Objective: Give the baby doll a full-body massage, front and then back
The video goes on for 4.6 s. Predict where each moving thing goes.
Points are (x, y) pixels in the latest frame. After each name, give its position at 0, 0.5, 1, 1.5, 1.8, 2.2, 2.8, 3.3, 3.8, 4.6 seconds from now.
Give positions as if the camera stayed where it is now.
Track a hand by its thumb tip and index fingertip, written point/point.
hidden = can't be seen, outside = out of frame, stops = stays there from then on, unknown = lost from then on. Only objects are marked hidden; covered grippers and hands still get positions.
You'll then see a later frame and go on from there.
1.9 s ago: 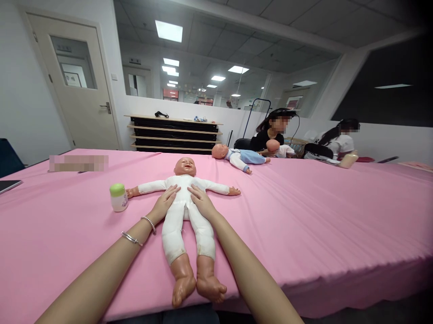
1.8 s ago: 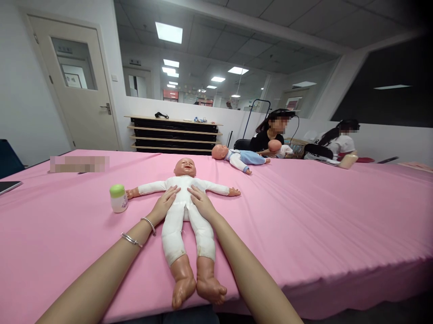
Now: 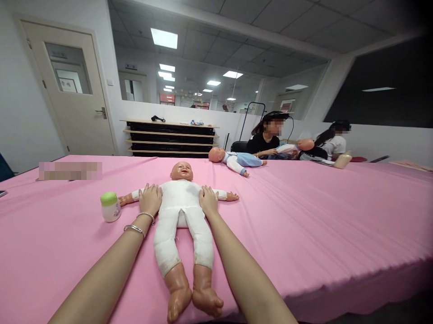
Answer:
left hand: (160, 188)/(159, 185) (168, 190)/(171, 187) (166, 191)/(169, 185) (161, 191)/(161, 183) (156, 188)/(152, 181) (162, 191)/(162, 188) (166, 191)/(170, 188) (162, 192)/(163, 187) (152, 193)/(149, 186) (149, 194)/(143, 186)

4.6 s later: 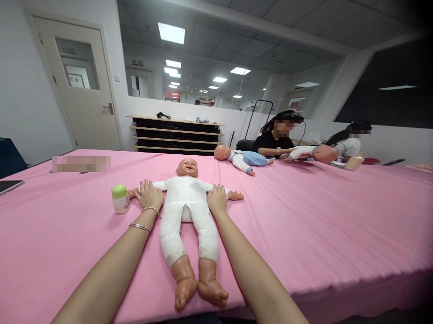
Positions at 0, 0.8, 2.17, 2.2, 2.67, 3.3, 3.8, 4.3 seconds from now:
left hand: (156, 188)/(150, 180) (170, 224)/(175, 207) (176, 215)/(183, 204) (178, 212)/(183, 196) (173, 257)/(184, 257) (168, 283)/(182, 250) (166, 193)/(171, 194) (167, 189)/(165, 183)
right hand: (212, 191)/(213, 185) (200, 239)/(193, 217) (203, 223)/(197, 208) (199, 219)/(195, 199) (209, 266)/(196, 265) (212, 278)/(196, 258) (214, 198)/(210, 198) (211, 190)/(206, 184)

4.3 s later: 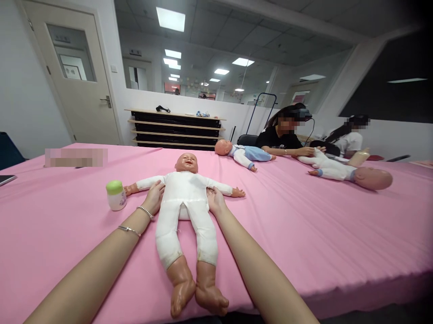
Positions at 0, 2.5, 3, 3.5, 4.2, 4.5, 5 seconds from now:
left hand: (166, 185)/(164, 179) (171, 169)/(167, 168) (165, 178)/(162, 169) (159, 195)/(162, 187) (157, 197)/(162, 187) (159, 193)/(162, 181) (168, 169)/(166, 172)

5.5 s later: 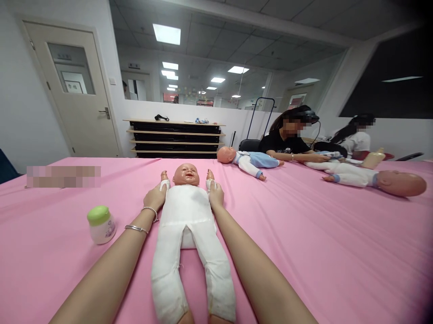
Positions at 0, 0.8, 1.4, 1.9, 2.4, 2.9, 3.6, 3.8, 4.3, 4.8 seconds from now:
left hand: (165, 184)/(165, 187) (159, 208)/(162, 196) (158, 203)/(160, 189) (164, 186)/(158, 182) (161, 185)/(156, 180) (158, 205)/(159, 194) (160, 212)/(158, 197) (158, 194)/(152, 188) (169, 183)/(154, 175) (165, 184)/(159, 173)
right hand: (212, 180)/(209, 184) (216, 214)/(210, 205) (218, 200)/(222, 188) (214, 183)/(213, 184) (215, 182)/(215, 180) (216, 206)/(214, 194) (219, 210)/(214, 198) (218, 192)/(224, 183) (210, 183)/(208, 180) (209, 184)/(208, 180)

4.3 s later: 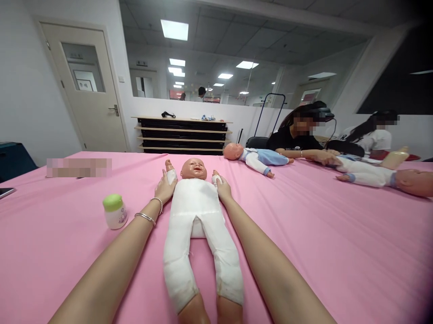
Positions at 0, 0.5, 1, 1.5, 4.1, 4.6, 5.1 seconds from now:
left hand: (177, 177)/(162, 169) (172, 178)/(167, 168) (175, 178)/(173, 174) (173, 179)/(171, 173) (162, 210)/(168, 195) (164, 210)/(168, 195) (168, 175)/(157, 171)

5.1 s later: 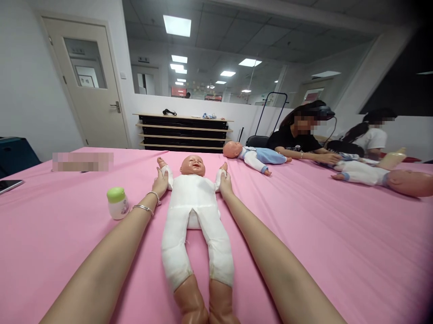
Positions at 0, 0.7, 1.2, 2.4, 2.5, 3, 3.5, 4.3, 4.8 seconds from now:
left hand: (168, 170)/(158, 167) (170, 174)/(169, 173) (165, 189)/(161, 178) (163, 201)/(166, 190) (163, 201)/(166, 190) unknown
right hand: (221, 171)/(221, 169) (218, 176)/(216, 173) (220, 194)/(224, 181) (222, 207)/(213, 198) (221, 208)/(213, 198) (222, 212)/(214, 198) (220, 213)/(214, 195) (214, 167)/(214, 174) (217, 199)/(215, 187)

